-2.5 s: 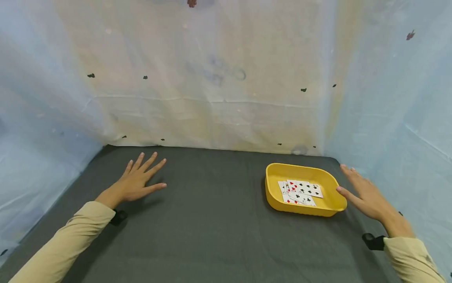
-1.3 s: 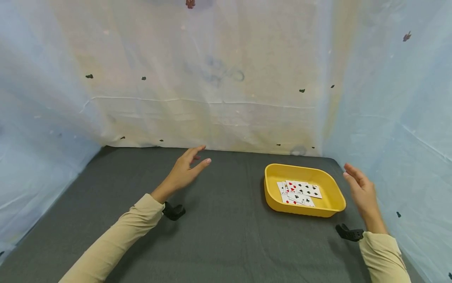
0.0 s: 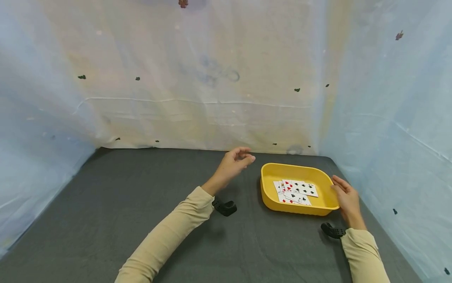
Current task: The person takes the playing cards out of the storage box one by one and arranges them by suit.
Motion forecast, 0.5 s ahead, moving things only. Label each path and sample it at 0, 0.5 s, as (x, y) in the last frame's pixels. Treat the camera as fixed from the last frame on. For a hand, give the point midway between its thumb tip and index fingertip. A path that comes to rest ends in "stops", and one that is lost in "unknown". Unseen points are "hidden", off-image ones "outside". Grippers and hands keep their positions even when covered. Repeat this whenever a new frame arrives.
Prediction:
left hand: (251, 154) (272, 160)

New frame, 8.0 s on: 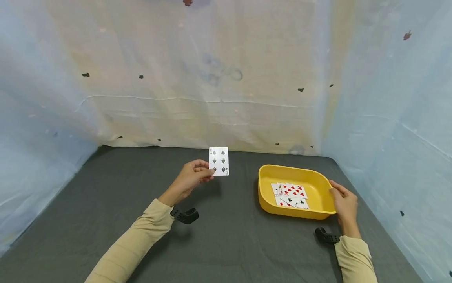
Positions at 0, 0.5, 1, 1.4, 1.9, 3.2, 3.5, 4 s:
six of spades playing card: (219, 161) (192, 164) (169, 174) (160, 184) (157, 187) (158, 192) stops
left hand: (209, 171) (182, 175) (157, 182) (148, 192) (143, 195) (184, 174) (197, 170) (226, 170)

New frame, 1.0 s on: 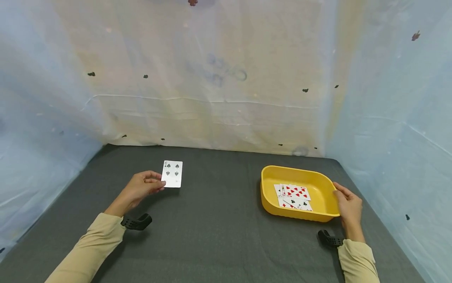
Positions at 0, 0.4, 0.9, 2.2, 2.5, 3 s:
six of spades playing card: (172, 174) (163, 183) (160, 186) (161, 191) stops
left hand: (160, 181) (151, 191) (146, 194) (187, 174) (200, 170) (228, 170)

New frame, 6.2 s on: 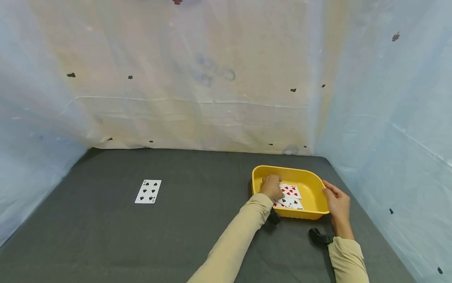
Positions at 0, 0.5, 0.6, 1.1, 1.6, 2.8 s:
eight of hearts playing card: (290, 191) (289, 191) (289, 191) (289, 193) (289, 188) (282, 174)
left hand: (281, 190) (281, 194) (281, 194) (281, 190) (281, 187) (275, 178)

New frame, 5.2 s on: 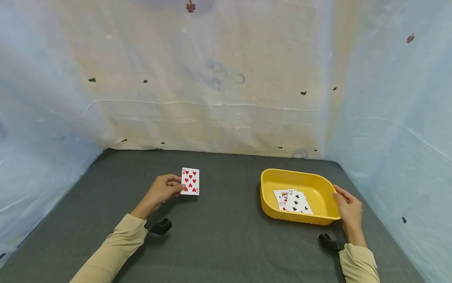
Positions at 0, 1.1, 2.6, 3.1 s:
eight of hearts playing card: (190, 181) (182, 192) stops
left hand: (181, 185) (170, 195) (231, 173) (257, 169)

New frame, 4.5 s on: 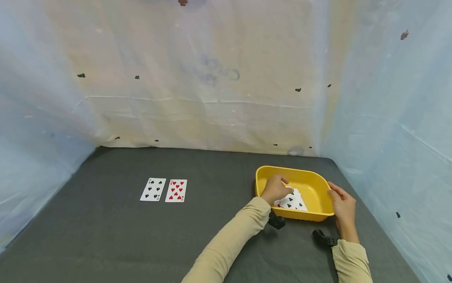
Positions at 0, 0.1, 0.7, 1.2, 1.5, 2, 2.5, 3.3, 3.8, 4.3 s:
three of clubs playing card: (291, 200) (291, 200) (292, 199) (292, 199) (292, 199) (294, 200) (294, 195) (294, 187) (282, 181) (266, 175)
left hand: (290, 188) (290, 190) (289, 195) (287, 201) (287, 198) (290, 193) (291, 187) (287, 177) (276, 171) (259, 167)

